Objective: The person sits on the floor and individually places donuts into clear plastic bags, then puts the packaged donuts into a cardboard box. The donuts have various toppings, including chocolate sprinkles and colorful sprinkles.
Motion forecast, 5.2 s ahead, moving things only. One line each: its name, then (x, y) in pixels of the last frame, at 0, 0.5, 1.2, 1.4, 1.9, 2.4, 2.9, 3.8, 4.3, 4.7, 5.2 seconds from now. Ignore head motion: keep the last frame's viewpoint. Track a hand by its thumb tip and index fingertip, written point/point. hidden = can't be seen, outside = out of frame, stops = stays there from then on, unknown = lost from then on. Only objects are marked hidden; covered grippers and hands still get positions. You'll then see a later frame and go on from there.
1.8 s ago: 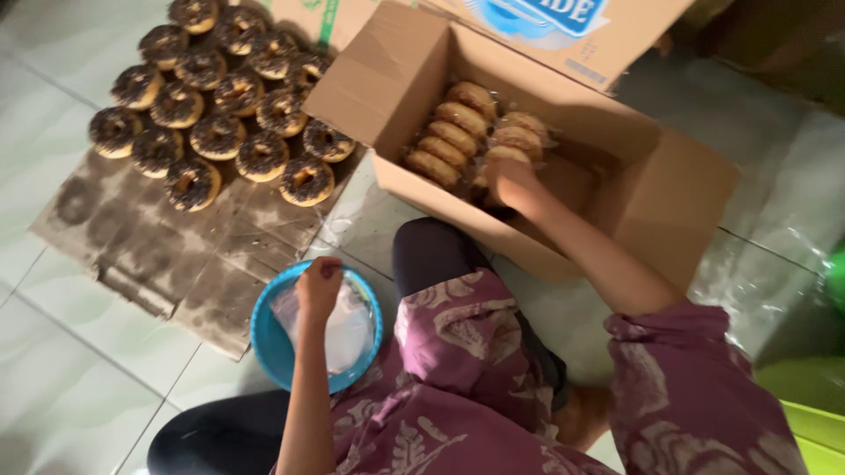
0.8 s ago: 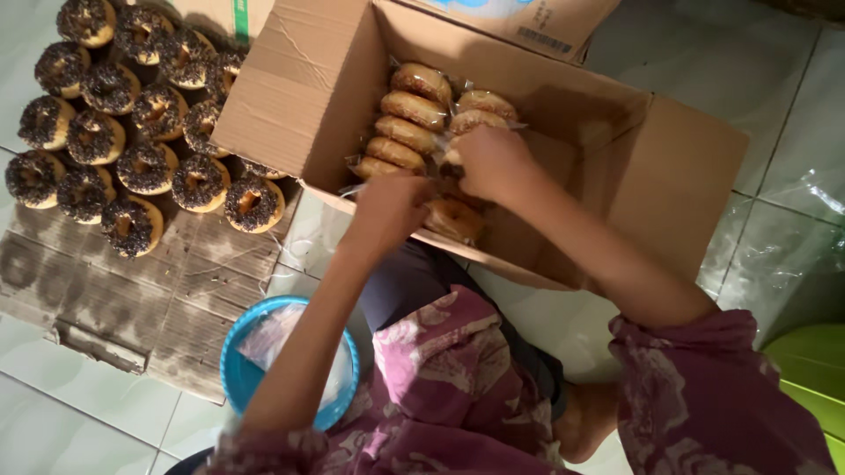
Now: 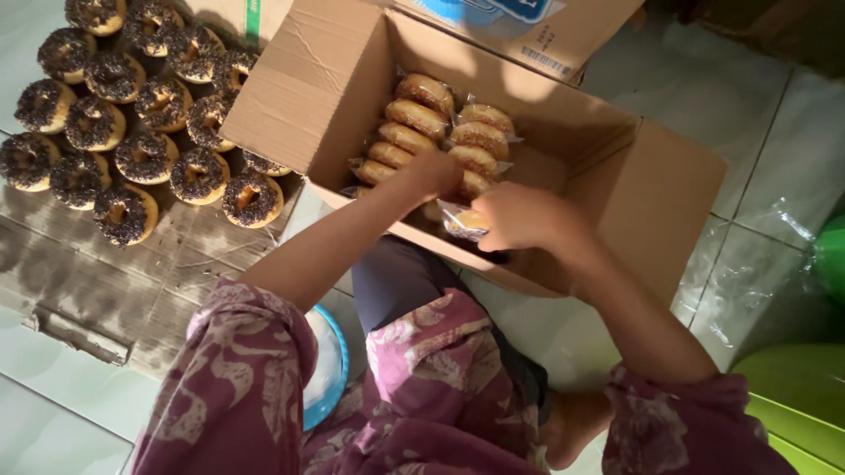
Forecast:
bagged donut with colorful sprinkles: (470, 218) (457, 203) stops
clear plastic bag: hidden hidden hidden hidden hidden (327, 383) (279, 374) (262, 376) (271, 377) (231, 355) (240, 376)
left hand: (450, 184)/(449, 184) (408, 146)/(408, 145) (247, 294)/(254, 294) (214, 299)/(224, 314) (187, 357)/(201, 350) (323, 361)/(312, 364) (285, 405)/(240, 398) (236, 366)/(245, 364) (267, 329)/(286, 318) (225, 368)/(254, 322) (182, 364)/(202, 323)
right hand: (488, 244)/(491, 225) (465, 197)/(487, 191) (518, 98)/(507, 134) (441, 115)/(456, 102) (283, 322)/(285, 316) (310, 285)/(307, 267) (295, 336)/(291, 333) (268, 359)/(277, 364) (248, 360)/(194, 414) (204, 410)/(190, 358) (199, 471)/(178, 375)

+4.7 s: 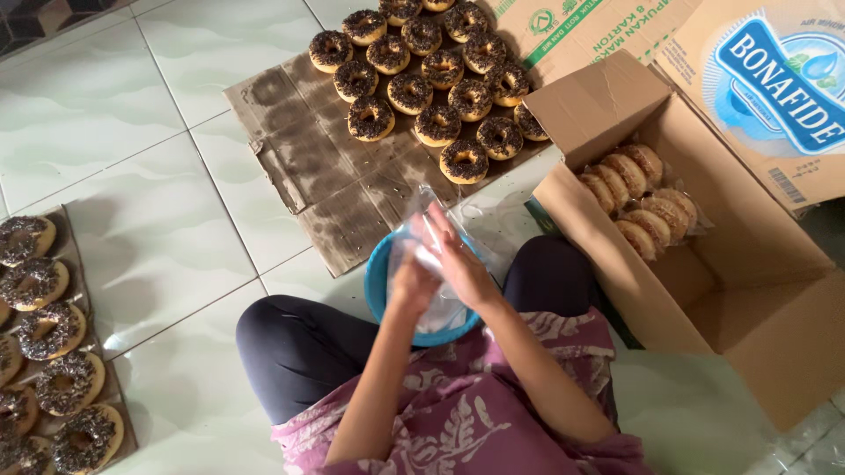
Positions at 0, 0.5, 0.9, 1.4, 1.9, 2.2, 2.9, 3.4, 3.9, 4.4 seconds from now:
chocolate sprinkle donut: (370, 119) (370, 119) (370, 119) (370, 119) (377, 114) (416, 152) (440, 212) (457, 192) (436, 191) (419, 210)
clear plastic bag: (430, 231) (428, 247) (384, 209) (340, 188) (355, 194) (361, 186) (436, 208) (458, 190) (438, 195) (420, 214)
left hand: (404, 241)/(425, 231) (400, 215)/(408, 204) (347, 187)/(356, 182) (308, 175)/(317, 175) (316, 184)/(333, 188) (313, 190)/(340, 192) (404, 189)/(392, 176) (453, 216)/(457, 192) (449, 219)/(436, 193) (371, 208)/(420, 187)
right hand: (442, 237)/(429, 209) (385, 281)/(398, 218) (388, 237)/(387, 227) (354, 136)/(399, 108) (373, 135)/(406, 101) (420, 160)/(455, 144) (447, 238)/(497, 185) (465, 228)/(518, 184) (491, 210)/(479, 216) (435, 245)/(428, 243)

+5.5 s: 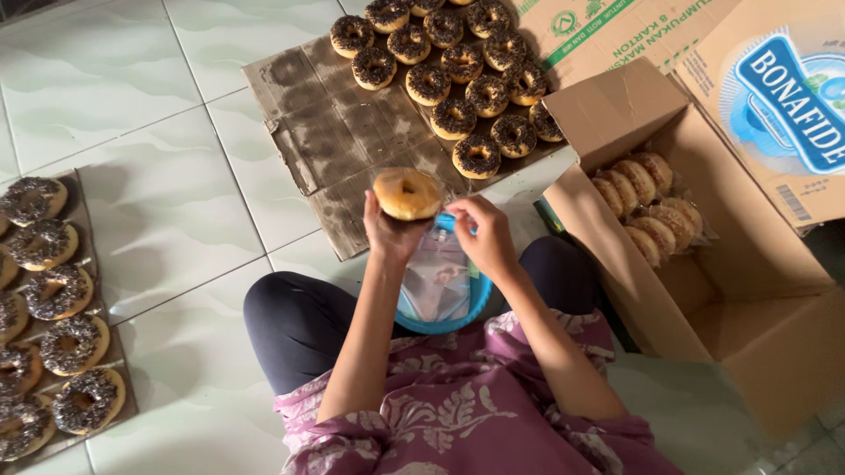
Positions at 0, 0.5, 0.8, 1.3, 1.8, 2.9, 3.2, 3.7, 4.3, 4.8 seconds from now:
chocolate sprinkle donut: (407, 194) (458, 244) (464, 238) (463, 218) (425, 183) (456, 213) (461, 213) (469, 199) (467, 215) (460, 190)
clear plastic bag: (412, 198) (452, 232) (464, 226) (463, 208) (423, 176) (456, 198) (459, 199) (469, 199) (467, 215) (460, 190)
left hand: (366, 193)/(400, 176) (424, 216)/(436, 213) (431, 204)/(439, 203) (422, 180)/(422, 184) (368, 172)/(364, 180) (409, 170)/(412, 176) (415, 166)/(417, 172) (426, 182)/(423, 188) (422, 179)/(445, 181) (401, 168)/(419, 168)
right hand: (457, 220)/(450, 211) (471, 203)/(476, 203) (491, 207)/(486, 205) (504, 202)/(495, 192) (542, 184)/(535, 181) (494, 190)/(486, 191) (496, 196)/(492, 189) (506, 188)/(508, 183) (489, 172)/(500, 155) (515, 196)/(469, 176)

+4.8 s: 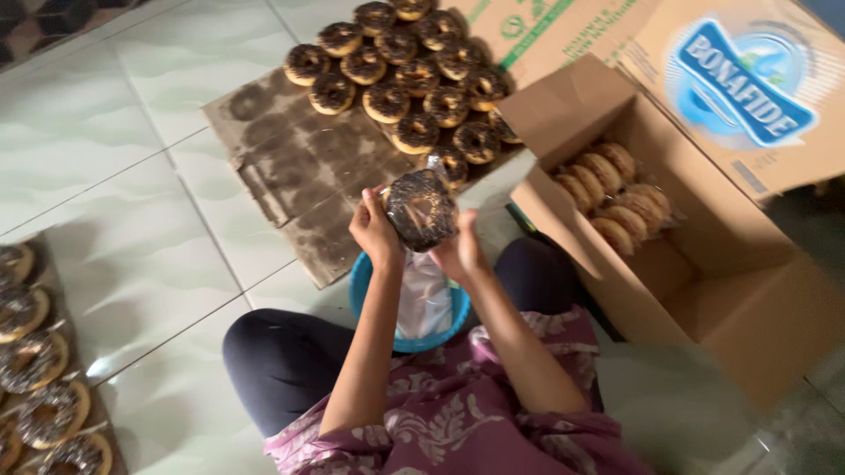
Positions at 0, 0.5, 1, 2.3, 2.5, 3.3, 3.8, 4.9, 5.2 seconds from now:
chocolate sprinkle donut: (421, 210) (663, 170) (668, 242) (681, 255) stops
clear plastic bag: (421, 210) (659, 174) (666, 241) (684, 256) stops
clear plastic bag: hidden hidden (398, 264) (389, 256) (401, 255) (401, 266) (404, 269) (412, 241) (398, 254)
left hand: (366, 191)/(385, 188) (483, 187)/(488, 190) (425, 271)/(416, 259) (374, 241)/(390, 240) (384, 242)/(400, 239) (405, 238)/(412, 244) (402, 243)/(406, 252) (381, 238)/(363, 215) (379, 222)/(387, 211)
right hand: (481, 207)/(435, 191) (642, 185)/(667, 173) (678, 242)/(677, 244) (436, 234)/(437, 216) (424, 245)/(422, 241) (401, 277)/(406, 249) (391, 287)/(403, 259) (387, 266)/(404, 209) (366, 292)/(368, 233)

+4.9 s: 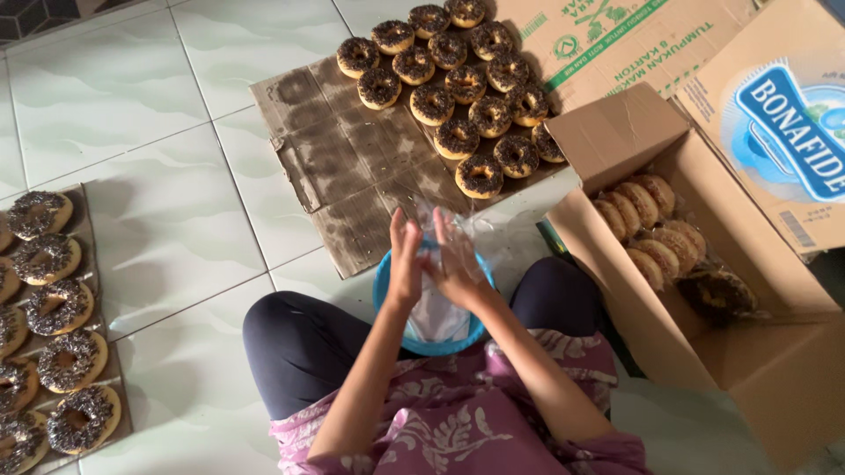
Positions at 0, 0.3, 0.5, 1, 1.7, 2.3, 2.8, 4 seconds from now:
chocolate sprinkle donut: (379, 87) (379, 87) (379, 87) (379, 87) (392, 86) (391, 123) (435, 185) (432, 210)
clear plastic bag: (446, 240) (430, 252) (427, 245) (347, 192) (346, 189) (350, 187) (374, 172) (422, 201)
left hand: (419, 233)/(401, 209) (414, 218)/(422, 208) (404, 209)/(416, 202) (311, 172)/(327, 172) (312, 167)/(329, 166) (322, 162)/(339, 163) (328, 174)/(343, 177) (413, 203)/(425, 196)
right hand: (417, 261)/(441, 208) (395, 285)/(403, 227) (388, 270)/(408, 220) (415, 158)/(403, 166) (379, 108)/(417, 82) (385, 134)/(424, 105) (450, 199)/(478, 147) (436, 239)/(471, 183)

